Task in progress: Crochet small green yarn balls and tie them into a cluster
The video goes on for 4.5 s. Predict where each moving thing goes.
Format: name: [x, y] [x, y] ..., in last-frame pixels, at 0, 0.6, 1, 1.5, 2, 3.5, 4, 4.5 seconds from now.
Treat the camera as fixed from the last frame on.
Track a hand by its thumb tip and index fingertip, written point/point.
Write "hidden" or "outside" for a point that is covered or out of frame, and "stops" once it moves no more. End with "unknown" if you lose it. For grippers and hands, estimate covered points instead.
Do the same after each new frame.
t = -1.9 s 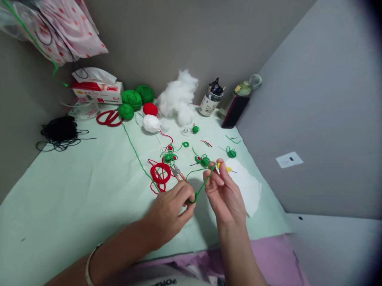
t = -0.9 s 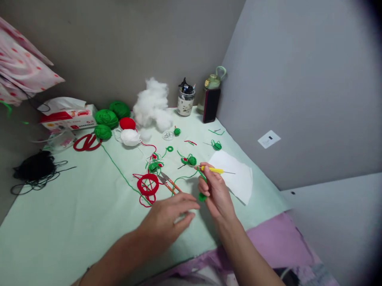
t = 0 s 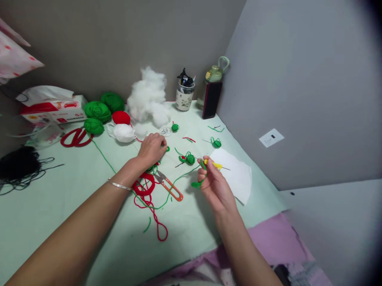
yellow-handled crochet hook: [214, 164] [211, 165] [193, 190] [183, 202] [177, 217] [190, 190] [196, 213] [189, 197]
green crocheted ball with chain stem: [196, 184] [188, 186] [170, 196] hidden hidden [168, 202] hidden hidden
small green crocheted ring: [167, 149] [160, 151] [148, 181] [147, 186] [152, 189] [160, 202] [165, 181] [159, 183]
left hand: [165, 146]/[165, 147] [167, 153]/[169, 150] [149, 179]/[147, 178] [152, 187]/[150, 184] [153, 191]/[152, 189] [106, 189]/[139, 208] [164, 194]/[151, 162] [163, 190]/[149, 169]
right hand: [207, 159]/[206, 158] [199, 162]/[195, 161] [176, 186]/[167, 180] [166, 196]/[150, 189] [162, 202]/[146, 198] [174, 191]/[165, 193] [174, 197]/[162, 192] [170, 189]/[161, 189]

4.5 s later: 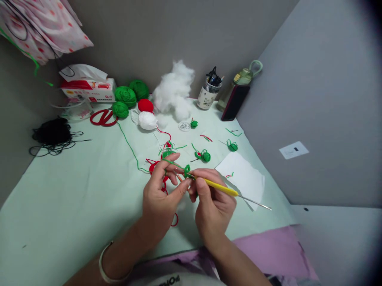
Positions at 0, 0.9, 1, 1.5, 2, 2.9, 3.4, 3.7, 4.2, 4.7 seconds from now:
yellow-handled crochet hook: [220, 188] [223, 196] [227, 187] [225, 175] [220, 177] [229, 179] [220, 179] [222, 180] [229, 183] [227, 183]
green crocheted ball with chain stem: hidden [194, 195] [199, 198] [210, 199] [191, 186] [180, 187] [183, 186] [182, 191] [181, 187] [181, 187]
small green crocheted ring: [187, 171] [186, 183] [182, 181] [184, 182] [188, 182] [174, 175] [176, 176] [178, 177] hidden hidden
left hand: [188, 178]/[178, 157] [188, 176]/[187, 157] [185, 175]/[184, 156] [182, 177]/[183, 154] [189, 183]/[187, 163] [184, 178]/[188, 164] [185, 177]/[187, 168] [186, 176]/[186, 161] [183, 175]/[179, 173] [184, 175]/[180, 175]
right hand: [200, 178]/[192, 175] [198, 186]/[192, 179] [206, 182]/[199, 177] [211, 174]/[206, 174] [206, 175]/[201, 174] [214, 176]/[207, 175] [204, 177]/[197, 174] [204, 175]/[199, 173] [212, 178]/[205, 175] [209, 178]/[202, 175]

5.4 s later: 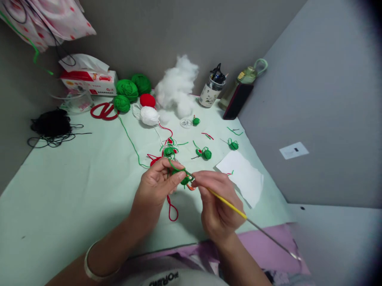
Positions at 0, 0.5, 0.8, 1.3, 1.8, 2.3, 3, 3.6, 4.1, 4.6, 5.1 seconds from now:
yellow-handled crochet hook: [227, 203] [222, 202] [224, 192] [226, 198] [230, 178] [213, 204] [225, 175] [221, 187] [220, 176] [230, 176] [231, 180]
green crocheted ball with chain stem: [186, 180] [185, 176] [189, 183] [186, 184] [182, 181] [179, 177] [181, 187] [182, 189] [185, 188] [182, 191] [174, 196]
small green crocheted ring: hidden hidden hidden hidden [175, 172] hidden hidden hidden hidden hidden [177, 188]
left hand: [185, 171]/[181, 171] [189, 173]/[189, 160] [188, 172]/[190, 162] [190, 173]/[184, 151] [183, 173]/[187, 160] [188, 170]/[188, 157] [187, 173]/[184, 152] [189, 176]/[183, 151] [194, 181]/[195, 162] [188, 174]/[187, 158] [183, 175]/[187, 162]
right hand: [201, 186]/[194, 181] [199, 181]/[194, 177] [201, 179]/[195, 175] [201, 183]/[195, 178] [213, 174]/[207, 172] [193, 183]/[184, 177] [208, 174]/[200, 168] [198, 179]/[190, 173] [203, 173]/[195, 171] [213, 174]/[206, 173] [216, 176]/[210, 175]

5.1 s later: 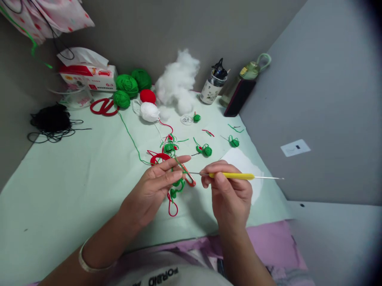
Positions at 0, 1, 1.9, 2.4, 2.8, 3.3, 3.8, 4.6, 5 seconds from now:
yellow-handled crochet hook: [232, 176] [237, 177] [233, 173] [237, 174] [219, 186] [183, 197] [182, 203] [182, 209] [184, 178]
green crocheted ball with chain stem: [174, 191] [183, 194] [184, 183] [187, 189] [188, 183] [165, 184] [165, 190] [167, 195] [166, 185]
orange thread snips: [189, 178] [189, 178] [189, 178] [189, 178] [184, 171] [180, 166] [193, 161] [192, 166] [183, 167]
left hand: [184, 170]/[188, 158] [187, 171]/[191, 157] [186, 167]/[189, 155] [185, 170]/[189, 155] [188, 169]/[187, 157] [173, 169]/[174, 156] [173, 172]/[176, 155] [178, 178]/[181, 162] [177, 172]/[174, 152]
right hand: [217, 172]/[211, 171] [218, 172]/[210, 171] [214, 169]/[207, 168] [220, 170]/[212, 170] [196, 177]/[189, 172] [184, 173]/[184, 167] [200, 165]/[192, 164] [196, 170]/[193, 162] [184, 181]/[179, 186]

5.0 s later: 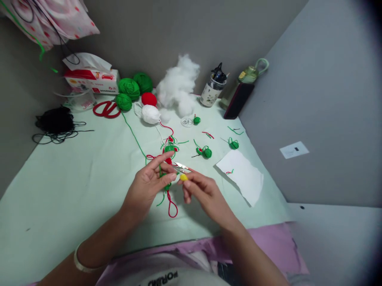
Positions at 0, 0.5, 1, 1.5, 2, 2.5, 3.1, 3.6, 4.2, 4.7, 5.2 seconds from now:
yellow-handled crochet hook: [184, 178] [188, 176] [190, 175] [193, 173] [182, 187] [185, 194] [185, 194] [185, 194] [185, 194] [185, 194] [183, 200]
green crocheted ball with chain stem: [167, 185] [163, 177] [163, 183] [166, 183] [165, 186] [162, 187] [161, 187] [162, 187] [168, 189] [180, 206] [191, 200]
orange thread snips: [184, 168] [184, 168] [184, 168] [184, 168] [184, 168] [188, 165] [177, 170] [184, 171] hidden hidden [193, 192]
left hand: [177, 172]/[174, 153] [176, 175]/[177, 164] [177, 179]/[182, 178] [174, 184]/[175, 186] [166, 168]/[165, 171] [167, 163]/[165, 166] [173, 171]/[171, 173] [174, 170]/[174, 171] [178, 173]/[176, 166] [187, 190]/[188, 180] [128, 161]/[122, 153]
right hand: [184, 181]/[179, 187] [175, 180]/[183, 191] [180, 178]/[184, 186] [181, 181]/[183, 187] [188, 185]/[187, 186] [191, 170]/[188, 169] [174, 174]/[173, 179] [180, 173]/[176, 167] [177, 172]/[173, 160] [178, 197]/[177, 193] [196, 200]/[191, 196]

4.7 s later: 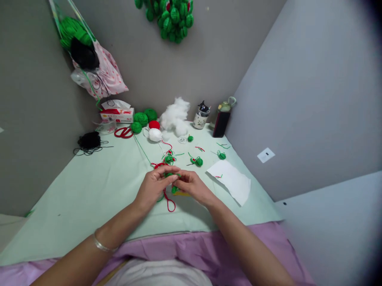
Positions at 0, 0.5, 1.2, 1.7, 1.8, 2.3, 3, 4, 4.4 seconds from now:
yellow-handled crochet hook: [181, 194] [179, 194] [188, 155] [178, 137] stops
green crocheted ball with chain stem: [174, 189] [185, 195] [192, 162] [173, 158] [167, 169] [167, 165] [168, 168] [163, 173] [162, 173]
left hand: [179, 175]/[180, 170] [139, 161]/[135, 157] [162, 166]/[163, 166] [174, 160]/[173, 159] [172, 160]/[171, 162] [167, 161]/[165, 162] [167, 160]/[165, 161] [169, 164]/[168, 166] [169, 164]/[169, 166]
right hand: [173, 182]/[173, 183] [189, 195]/[185, 193] [193, 162]/[194, 164] [173, 159]/[173, 154] [169, 162]/[169, 156] [173, 167]/[171, 164] [173, 164]/[171, 167] unknown

